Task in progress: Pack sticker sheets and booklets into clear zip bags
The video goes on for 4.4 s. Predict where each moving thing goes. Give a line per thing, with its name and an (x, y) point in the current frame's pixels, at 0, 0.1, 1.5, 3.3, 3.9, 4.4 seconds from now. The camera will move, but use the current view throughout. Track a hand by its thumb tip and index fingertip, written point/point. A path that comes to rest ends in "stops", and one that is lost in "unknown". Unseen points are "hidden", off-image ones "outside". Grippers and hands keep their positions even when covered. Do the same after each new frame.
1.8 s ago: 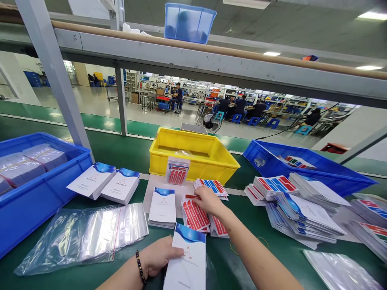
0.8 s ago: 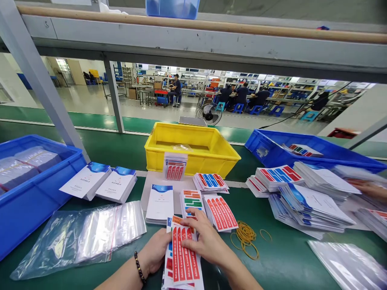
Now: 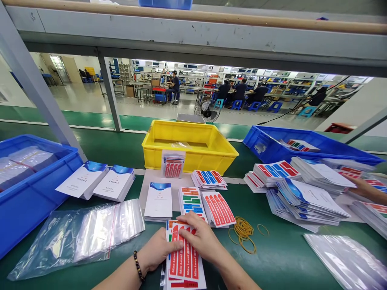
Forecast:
red sticker sheet: (183, 255) (183, 255) (180, 247) (180, 243) (182, 274) (179, 277)
multicolour sticker sheet: (172, 235) (171, 234) (165, 225) (179, 216) (182, 243) (181, 249)
clear zip bag: hidden hidden (202, 274) (181, 271) (182, 267) (179, 271)
left hand: (185, 244)/(188, 237) (184, 243)/(187, 236) (179, 234)/(183, 231) (177, 228)/(175, 233) (180, 230)/(173, 235) (181, 235)/(176, 240)
right hand: (183, 229)/(176, 219) (183, 228)/(178, 215) (194, 233)/(183, 216) (188, 227)/(182, 215) (186, 236)/(181, 225) (183, 238)/(183, 240)

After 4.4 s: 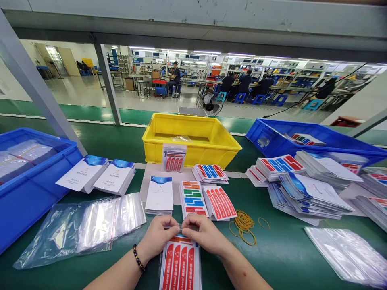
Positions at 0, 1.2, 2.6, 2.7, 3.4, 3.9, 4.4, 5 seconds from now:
clear zip bag: hidden (120, 219) (181, 250) (180, 250) (181, 253) (181, 255) (181, 257) (181, 260)
left hand: (181, 228)/(177, 233) (133, 212)/(127, 219) (178, 208)/(177, 224) (177, 209)/(178, 224) (182, 222)/(177, 234) (183, 227)/(178, 232) (180, 219)/(178, 231) (181, 223)/(180, 233)
right hand: (184, 230)/(184, 232) (192, 214)/(190, 220) (186, 225)/(176, 212) (185, 225)/(176, 216) (182, 225)/(182, 234) (183, 224)/(183, 233) (182, 227)/(177, 232) (184, 227)/(178, 230)

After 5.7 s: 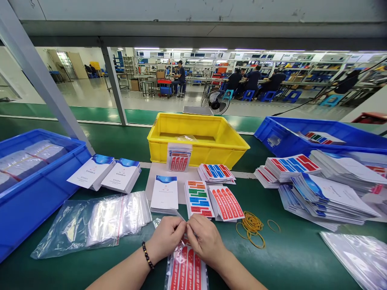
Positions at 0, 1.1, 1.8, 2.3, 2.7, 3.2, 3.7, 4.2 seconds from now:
clear zip bag: (186, 261) (181, 258) (208, 273) stops
white and blue booklet: hidden (163, 194) (175, 203) (185, 253) (188, 248) (186, 246) hidden hidden
multicolour sticker sheet: (199, 199) (199, 199) (199, 199) (199, 199) (194, 194) (196, 190) (185, 236) (186, 238)
left hand: (186, 223)/(180, 237) (179, 235)/(178, 243) (169, 203)/(189, 225) (185, 243)/(192, 240) (185, 230)/(192, 229) (185, 227)/(193, 225) (185, 222)/(190, 219) (189, 222)/(191, 222)
right hand: (189, 225)/(190, 235) (194, 224)/(193, 231) (195, 213)/(186, 211) (199, 209)/(193, 196) (197, 208)/(195, 208) (204, 203)/(199, 200) (208, 218)/(202, 217) (217, 199)/(225, 204)

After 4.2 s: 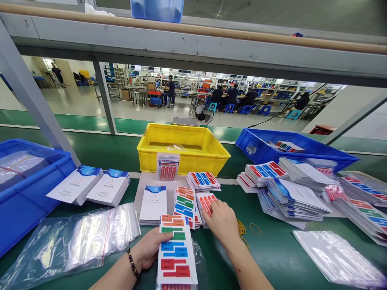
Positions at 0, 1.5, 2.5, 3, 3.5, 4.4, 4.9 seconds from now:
clear zip bag: (200, 266) (200, 266) (179, 263) (178, 269) (178, 273) (178, 264) (177, 263)
multicolour sticker sheet: (175, 249) (166, 243) hidden hidden hidden hidden hidden
red sticker sheet: (209, 205) (176, 230) (191, 211) (185, 227) (181, 240) (180, 274) (178, 272)
left hand: (178, 232)/(180, 232) (171, 219)/(179, 225) (175, 247)/(177, 250) (174, 242)/(175, 247) (177, 242)/(177, 247) (177, 236)/(171, 240) (176, 231)/(168, 236)
right hand: (204, 207)/(212, 211) (173, 248)/(168, 251) (204, 207)/(203, 204) (197, 213)/(197, 211) (191, 220)/(189, 207) (182, 239)/(182, 241) (182, 233)/(185, 239)

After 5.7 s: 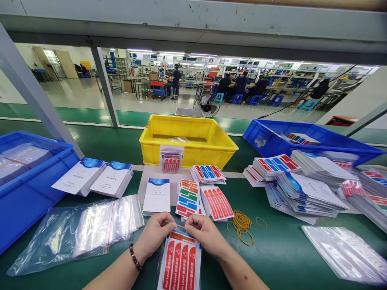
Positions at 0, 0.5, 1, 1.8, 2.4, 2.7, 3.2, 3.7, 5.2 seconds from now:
clear zip bag: hidden hidden hidden (113, 223) (114, 223) (131, 239) (175, 250) (176, 246) (180, 257)
left hand: (179, 224)/(173, 228) (181, 231)/(177, 235) (178, 237)/(186, 225) outside/(203, 251) (116, 224)/(116, 231) (140, 224)/(141, 235) (183, 222)/(181, 233) (183, 226)/(178, 239) (178, 235)/(183, 231)
right hand: (183, 227)/(187, 232) (180, 231)/(183, 236) (192, 213)/(188, 215) (191, 219)/(187, 220) (191, 222)/(187, 223) (185, 231)/(179, 233) (187, 231)/(176, 221) (181, 230)/(180, 238) (188, 233)/(187, 241)

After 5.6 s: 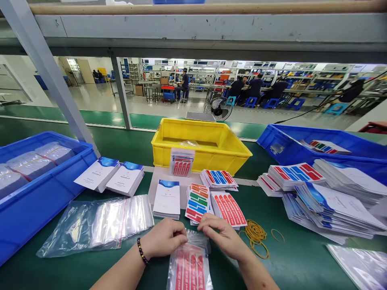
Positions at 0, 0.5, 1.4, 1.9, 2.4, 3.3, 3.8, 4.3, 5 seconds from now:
clear zip bag: (190, 259) (193, 273) (187, 273) (183, 273) (183, 273) (183, 273) (183, 273) (183, 273) (193, 263)
white and blue booklet: (167, 197) (166, 198) (195, 258) (189, 246) hidden hidden hidden hidden hidden
multicolour sticker sheet: (198, 202) (198, 202) (197, 201) (203, 205) (187, 233) (188, 237) (188, 242) (181, 250) hidden
red sticker sheet: (229, 209) (229, 209) (229, 209) (229, 209) (229, 209) (227, 207) (191, 220) (184, 226) (214, 207)
left hand: (185, 241)/(184, 247) (198, 264)/(193, 273) (191, 262)/(200, 260) (185, 218)/(198, 227) (188, 220)/(192, 219) (188, 220)/(190, 221) (183, 211)/(192, 217) (185, 213)/(192, 215) (190, 242)/(193, 248)
right hand: (201, 227)/(200, 235) (171, 212)/(168, 209) (192, 215)/(195, 207) (213, 222)/(203, 214) (191, 254)/(187, 251) (239, 225)/(225, 211) (209, 232)/(199, 225) (190, 245)/(184, 242) (226, 204)/(226, 201)

